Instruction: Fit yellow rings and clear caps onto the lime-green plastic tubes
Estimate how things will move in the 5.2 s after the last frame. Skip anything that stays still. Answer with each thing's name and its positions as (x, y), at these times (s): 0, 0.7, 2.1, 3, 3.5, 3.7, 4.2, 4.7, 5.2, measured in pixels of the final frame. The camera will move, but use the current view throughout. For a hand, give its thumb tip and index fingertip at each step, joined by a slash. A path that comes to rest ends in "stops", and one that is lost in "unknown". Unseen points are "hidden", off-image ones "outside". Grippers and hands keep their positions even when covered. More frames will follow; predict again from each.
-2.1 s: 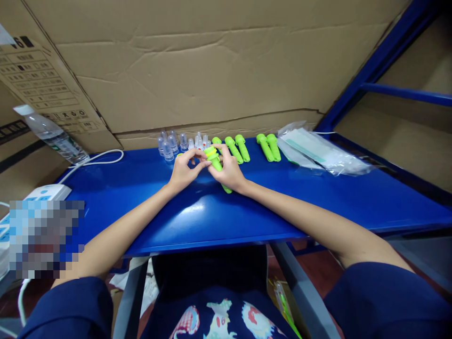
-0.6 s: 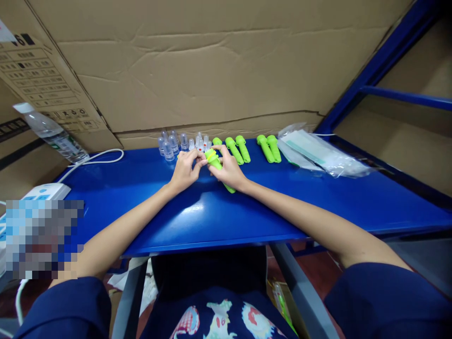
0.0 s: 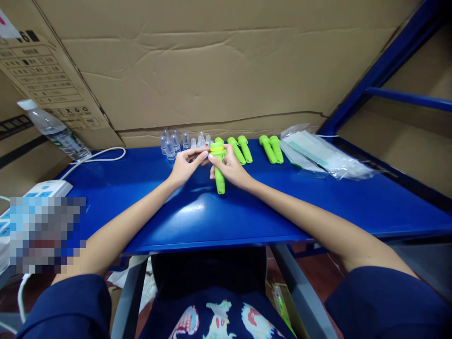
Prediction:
yellow ring: (217, 150) (211, 154) (212, 160) (217, 153) (217, 154) (216, 154) (214, 153) (208, 156) (208, 157)
left hand: (208, 153)/(209, 150) (205, 157)/(203, 158) (205, 162)/(207, 164) (205, 163)/(213, 156) (203, 166)/(216, 157) (202, 166)/(216, 157) (202, 166)/(216, 155) (199, 159)/(210, 155) (208, 162)/(204, 153)
right hand: (205, 157)/(212, 150) (203, 159)/(204, 157) (204, 163)/(207, 161) (212, 159)/(211, 153) (208, 165)/(211, 148) (208, 165)/(211, 147) (212, 166)/(217, 141) (210, 166)/(210, 149) (214, 164)/(211, 155)

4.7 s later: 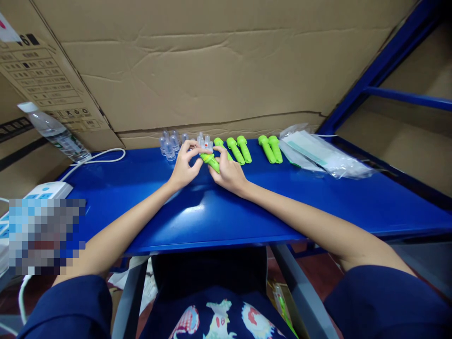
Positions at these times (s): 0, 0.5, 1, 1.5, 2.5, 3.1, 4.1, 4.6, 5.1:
yellow ring: (207, 156) (208, 158) (206, 164) (205, 167) (211, 170) (213, 168) (214, 165) (201, 160) (200, 163)
left hand: (199, 159)/(209, 156) (208, 163)/(203, 153) (206, 165)/(200, 159) (202, 162)/(202, 163) (211, 170)/(206, 167) (212, 175)/(208, 168) (210, 172)/(211, 166) (199, 160)/(195, 165) (202, 164)/(195, 168)
right hand: (210, 166)/(210, 150) (214, 164)/(211, 155) (216, 164)/(211, 162) (215, 163)/(210, 164) (218, 166)/(210, 160) (221, 167)/(216, 164) (213, 172)/(211, 171) (213, 161)/(210, 154) (213, 164)/(210, 159)

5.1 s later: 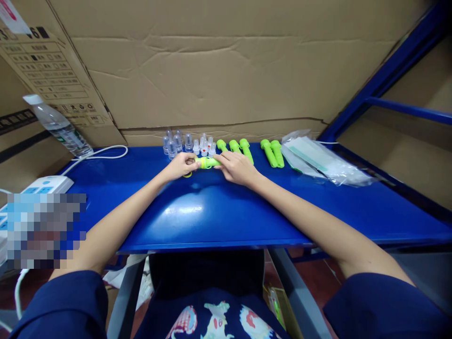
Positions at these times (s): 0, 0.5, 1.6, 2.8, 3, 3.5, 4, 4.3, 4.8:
lime-green plastic tube: (214, 163) (215, 164) (215, 167) (213, 161) (214, 163) (211, 160) (211, 161) (239, 132) (257, 145)
yellow ring: (203, 163) (204, 164) (206, 167) (202, 157) (203, 159) (201, 157) (201, 157) (235, 120) (255, 137)
left hand: (204, 165)/(197, 168) (207, 166)/(201, 170) (203, 175)/(197, 172) (208, 155)/(201, 161) (204, 152)/(201, 158) (209, 165)/(199, 160) (206, 160)/(194, 167) (196, 145)/(201, 160) (198, 150)/(201, 163)
right hand: (215, 165)/(212, 160) (217, 166)/(214, 160) (219, 169)/(216, 165) (212, 163)/(213, 164) (211, 167)/(211, 164) (213, 163)/(209, 162) (213, 158)/(218, 169) (243, 129)/(237, 136) (255, 153)/(254, 153)

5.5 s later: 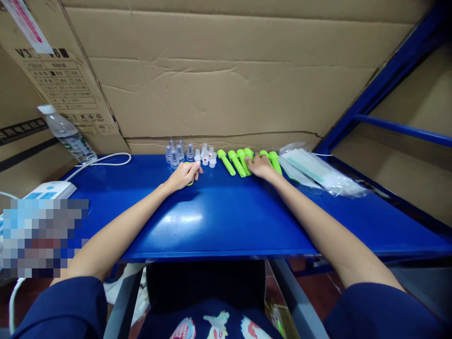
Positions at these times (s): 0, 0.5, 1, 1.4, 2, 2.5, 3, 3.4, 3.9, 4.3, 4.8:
lime-green plastic tube: (266, 157) (266, 157) (266, 157) (266, 157) (260, 161) (256, 150) (225, 172) (224, 175) (229, 184) stops
yellow ring: (189, 183) (189, 183) (189, 183) (189, 182) (187, 181) (199, 167) (206, 157) (207, 161) (212, 167) (216, 168) (217, 167)
left hand: (202, 162)/(202, 175) (201, 165)/(200, 176) (188, 155)/(184, 162) (191, 182)/(191, 179) (193, 185)/(189, 182) (197, 168)/(195, 171) (208, 157)/(202, 161) (207, 164)/(201, 164) (216, 170)/(206, 171) (219, 173)/(211, 171) (220, 175)/(218, 165)
right hand: (246, 158)/(255, 156) (236, 159)/(240, 153) (279, 127)/(273, 131) (270, 154)/(272, 151) (258, 166)/(264, 159) (250, 157)/(256, 140) (223, 182)/(218, 166) (221, 184)/(215, 169) (217, 186)/(217, 164) (213, 180)/(210, 163) (219, 169)/(214, 163)

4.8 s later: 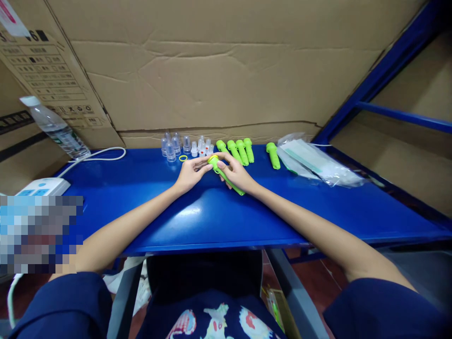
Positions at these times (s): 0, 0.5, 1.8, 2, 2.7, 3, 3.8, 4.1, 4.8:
lime-green plastic tube: (226, 175) (227, 177) (213, 173) (210, 173) (208, 174) (208, 173) (205, 174) stops
left hand: (216, 167)/(215, 158) (216, 166)/(210, 164) (215, 163)/(211, 150) (212, 161)/(210, 149) (211, 163)/(202, 157) (210, 162)/(201, 158) (208, 161)/(201, 160) (208, 161)/(201, 154) (208, 163)/(200, 156)
right hand: (215, 162)/(211, 156) (215, 162)/(213, 160) (211, 155)/(212, 152) (208, 163)/(209, 149) (206, 167)/(206, 151) (206, 167)/(207, 153) (204, 168)/(209, 150) (201, 172)/(205, 151) (199, 174)/(203, 160)

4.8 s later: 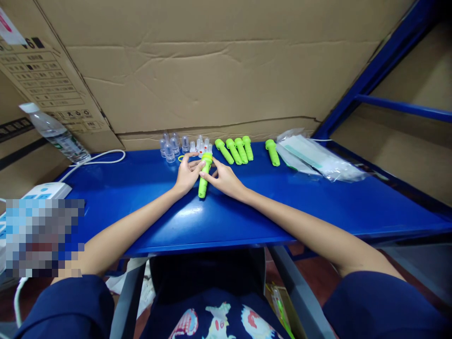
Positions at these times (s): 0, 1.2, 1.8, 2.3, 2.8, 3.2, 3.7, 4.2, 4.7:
right hand: (198, 173)/(202, 160) (200, 176)/(211, 158) stops

